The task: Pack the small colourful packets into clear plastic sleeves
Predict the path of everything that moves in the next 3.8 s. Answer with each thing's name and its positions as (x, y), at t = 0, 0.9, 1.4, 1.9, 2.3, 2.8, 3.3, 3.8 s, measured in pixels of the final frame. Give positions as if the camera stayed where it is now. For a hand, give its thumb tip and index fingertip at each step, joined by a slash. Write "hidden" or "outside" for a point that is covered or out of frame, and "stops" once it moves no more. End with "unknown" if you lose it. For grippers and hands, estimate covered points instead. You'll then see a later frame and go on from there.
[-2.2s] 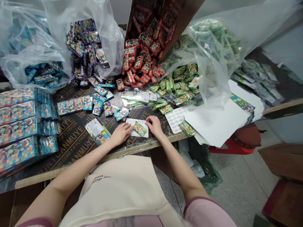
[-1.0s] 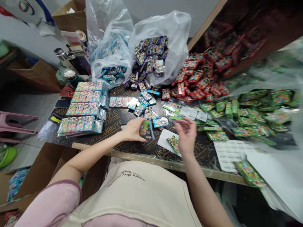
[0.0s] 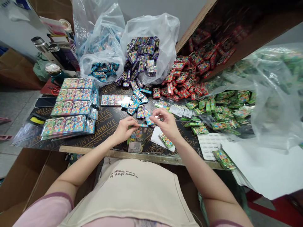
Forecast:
clear sleeve with green printed card: (136, 138) (135, 137) (115, 98) (113, 97) (114, 94) (114, 94) (122, 103) (126, 122)
left hand: (138, 126)/(139, 128) (138, 134)/(138, 129) (121, 101)/(126, 93) (120, 105)/(125, 92) (121, 102)/(124, 89) (120, 104)/(121, 86) (128, 110)/(130, 95) (130, 132)/(135, 114)
right hand: (149, 116)/(152, 118) (139, 114)/(138, 110) (129, 111)/(128, 102) (136, 110)/(136, 101) (155, 106)/(155, 102) (150, 109)/(150, 105) (153, 112)/(152, 106) (138, 122)/(142, 112)

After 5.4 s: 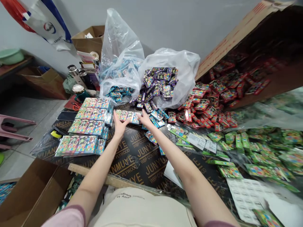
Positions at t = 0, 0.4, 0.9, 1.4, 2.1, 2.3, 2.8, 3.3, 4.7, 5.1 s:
clear sleeve with green printed card: hidden hidden (188, 137) (165, 148) (149, 159) (146, 159) (155, 165) (149, 170) (155, 169) (152, 175)
left hand: (129, 118)/(119, 108) (128, 124)/(133, 109) (139, 121)/(137, 104) (162, 161)/(168, 150) (150, 163)/(155, 155) (151, 157)/(151, 150) (151, 157)/(160, 161) (152, 164)/(158, 165) (153, 167)/(153, 160) (152, 158)/(152, 154)
right hand: (137, 112)/(139, 105) (165, 125)/(166, 119) (188, 140)/(185, 136) (163, 148)/(165, 138) (158, 150)/(164, 134) (153, 157)/(149, 153) (163, 146)/(163, 147) (158, 147)/(164, 140) (158, 158)/(159, 151) (162, 156)/(160, 154)

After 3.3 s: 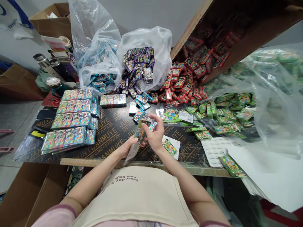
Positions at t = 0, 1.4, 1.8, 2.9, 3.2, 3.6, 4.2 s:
clear sleeve with green printed card: (135, 143) (142, 143) (139, 146) (140, 148) (123, 134) (115, 135) (119, 135)
small blue packet: hidden hidden hidden (140, 118) (139, 117) (136, 144) (142, 134)
left hand: (138, 138)/(145, 139) (140, 142)/(141, 137) (138, 133)/(138, 130) (137, 138)/(138, 140) (109, 129)/(107, 127) (133, 144)/(134, 138) (126, 150)/(131, 128)
right hand: (142, 123)/(147, 116) (144, 133)/(145, 128) (146, 130)/(145, 129) (148, 140)/(146, 130) (136, 122)/(140, 108) (143, 146)/(131, 133) (141, 141)/(143, 126)

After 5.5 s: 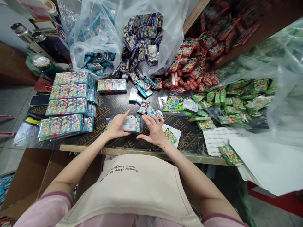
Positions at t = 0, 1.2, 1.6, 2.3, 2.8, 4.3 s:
clear sleeve with green printed card: (124, 124) (124, 122) (123, 122) (117, 121) (121, 122) (116, 122)
small red packet: hidden hidden (171, 82) (138, 116) (144, 120) hidden
left hand: (130, 133)/(130, 110) (131, 130)/(131, 108) (133, 130)/(134, 114) (140, 114)/(139, 116) (129, 131)/(132, 110) (141, 120)/(139, 120)
right hand: (138, 135)/(139, 117) (159, 96)/(164, 89) (169, 86)/(173, 84) (138, 128)/(139, 107) (142, 128)/(143, 112) (141, 135)/(141, 109)

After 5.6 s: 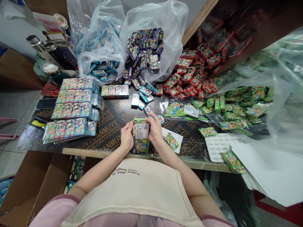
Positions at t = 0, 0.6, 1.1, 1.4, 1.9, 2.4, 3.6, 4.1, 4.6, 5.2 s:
clear sleeve with green printed card: (141, 136) (141, 138) (142, 138) (144, 138) (144, 139) (144, 139) (133, 131) (133, 131) (132, 135) (141, 140)
left hand: (134, 122)/(137, 123) (139, 121)/(138, 122) (140, 125)/(138, 126) (143, 124)/(146, 125) (143, 125)/(146, 124) (143, 125)/(143, 125) (147, 130)/(149, 123) (163, 142)/(167, 135) (134, 149)/(142, 142) (139, 125)/(140, 122)
right hand: (145, 117)/(148, 114) (148, 120)/(147, 119) (147, 123)/(145, 123) (173, 126)/(171, 124) (173, 133)/(173, 135) (175, 123)/(177, 124) (182, 136)/(183, 136) (184, 136)/(185, 138) (201, 129)/(202, 132) (154, 119)/(157, 116)

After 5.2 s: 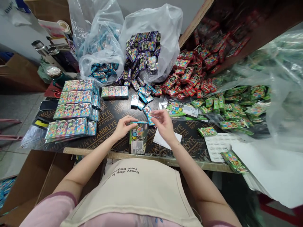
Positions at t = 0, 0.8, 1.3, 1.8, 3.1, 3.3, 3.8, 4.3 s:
clear sleeve with green printed card: (139, 137) (137, 139) (137, 139) (126, 97) (115, 88) stops
clear sleeve with green printed card: hidden hidden hidden hidden (134, 131) (133, 130) (133, 132) (140, 127)
left hand: (138, 124)/(139, 122) (138, 126)/(139, 126) (141, 126)/(137, 124) (126, 105)/(127, 97) (140, 125)/(146, 123) (140, 135)/(145, 121) (134, 122)/(135, 126) (137, 131)/(137, 127)
right hand: (151, 118)/(155, 115) (140, 119)/(143, 111) (138, 123)/(141, 114) (157, 110)/(157, 108) (141, 119)/(144, 113) (138, 130)/(140, 127) (139, 124)/(139, 113) (140, 133)/(141, 125)

